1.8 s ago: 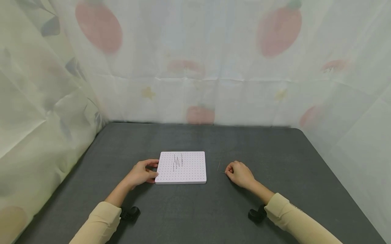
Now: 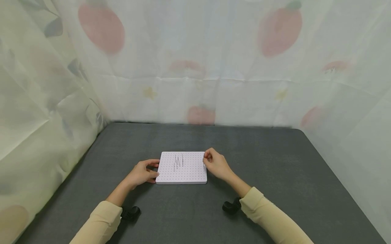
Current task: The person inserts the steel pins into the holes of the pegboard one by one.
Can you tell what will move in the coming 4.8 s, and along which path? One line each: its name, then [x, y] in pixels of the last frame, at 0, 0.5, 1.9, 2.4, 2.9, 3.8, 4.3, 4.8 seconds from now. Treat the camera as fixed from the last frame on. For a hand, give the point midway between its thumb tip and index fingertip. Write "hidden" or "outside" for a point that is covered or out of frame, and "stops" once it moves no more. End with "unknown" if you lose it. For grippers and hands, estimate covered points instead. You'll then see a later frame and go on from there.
thin steel pin: [203, 161] [197, 163] [186, 165] stops
right hand: [200, 159] [193, 159] [183, 162] [182, 162] [182, 164] [187, 161] [200, 157] [210, 160]

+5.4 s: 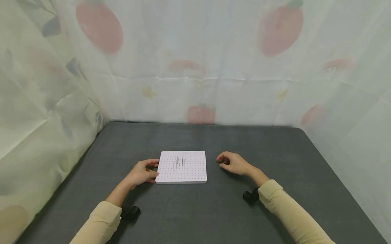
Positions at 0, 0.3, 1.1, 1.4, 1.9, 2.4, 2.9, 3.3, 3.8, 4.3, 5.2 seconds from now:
thin steel pin: [219, 165] [219, 165] [220, 165] [220, 165] [220, 165] [219, 162] [214, 160] [210, 161] [203, 162] [196, 164] [189, 167]
right hand: [215, 164] [215, 165] [217, 167] [217, 167] [217, 166] [216, 162] [210, 159] [206, 160] [199, 161] [193, 162] [185, 165]

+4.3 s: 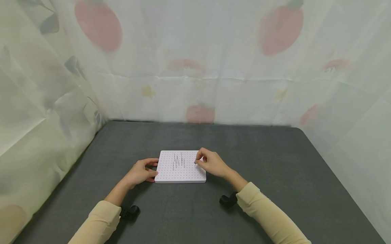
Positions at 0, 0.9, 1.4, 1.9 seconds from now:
thin steel pin: [195, 164] [188, 167] stops
right hand: [192, 162] [184, 165] stops

